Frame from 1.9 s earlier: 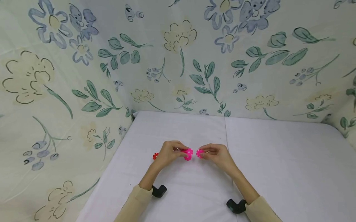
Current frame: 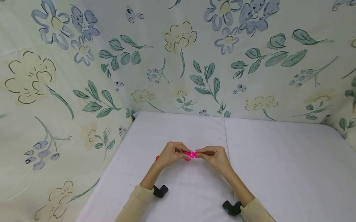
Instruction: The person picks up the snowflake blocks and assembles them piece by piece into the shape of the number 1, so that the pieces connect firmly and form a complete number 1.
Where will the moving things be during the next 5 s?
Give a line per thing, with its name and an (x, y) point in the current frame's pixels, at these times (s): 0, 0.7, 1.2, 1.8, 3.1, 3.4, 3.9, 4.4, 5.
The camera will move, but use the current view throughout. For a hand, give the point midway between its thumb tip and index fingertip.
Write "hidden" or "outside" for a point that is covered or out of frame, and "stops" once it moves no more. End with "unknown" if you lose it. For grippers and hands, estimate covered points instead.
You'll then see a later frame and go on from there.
multicolored snowflake block chain: (180, 152) (182, 155) (180, 154) (179, 153) (164, 149) (164, 150) (165, 151) (171, 152) (176, 152)
pink snowflake block: (196, 154) (196, 157) (195, 156) (193, 155) (178, 150) (178, 151) (179, 154) (185, 155) (190, 155)
pink snowflake block: (188, 159) hidden hidden hidden (187, 157) (188, 159) (191, 164) (197, 155) (196, 154)
left hand: (194, 155) (195, 158) (195, 156) (193, 156) (179, 151) (179, 152) (180, 154) (186, 155) (192, 155)
right hand: (199, 154) (199, 154) (199, 153) (197, 152) (189, 157) (190, 160) (193, 165) (201, 155) (202, 154)

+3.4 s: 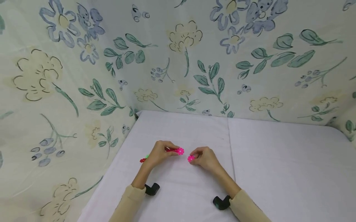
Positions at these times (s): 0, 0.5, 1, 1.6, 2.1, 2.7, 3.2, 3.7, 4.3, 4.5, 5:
multicolored snowflake block chain: (167, 149) (168, 151) (174, 152) (179, 151) (180, 151) (181, 150) (182, 150) (182, 150) (184, 166) (187, 168) (189, 167)
pink snowflake block: (181, 151) (182, 153) (188, 155) (193, 155) (194, 154) (195, 153) (195, 153) (196, 154) (203, 152) (205, 151) (207, 149)
pink snowflake block: (191, 159) (194, 164) (201, 155) (200, 154) (199, 154) (200, 153) (200, 152) (200, 153) (208, 149) (209, 148) (211, 145)
left hand: (182, 152) (183, 154) (190, 155) (195, 155) (196, 154) (197, 153) (197, 153) (197, 154) (200, 155) (202, 155) (204, 154)
right hand: (193, 160) (197, 165) (204, 155) (205, 154) (205, 154) (205, 153) (205, 153) (204, 155) (211, 148) stops

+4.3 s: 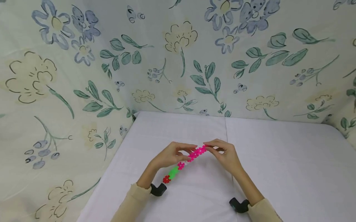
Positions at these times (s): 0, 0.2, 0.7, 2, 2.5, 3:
multicolored snowflake block chain: (181, 165) (185, 167) (187, 166) (197, 162) (203, 160) (206, 159)
pink snowflake block: (200, 151) (202, 150) (204, 148) (202, 141) (207, 140) (209, 141)
pink snowflake block: (205, 148) (206, 147) (208, 144) (204, 135) (208, 135) (210, 137)
left hand: (197, 154) (199, 154) (201, 153) (202, 147) (207, 146) (209, 146)

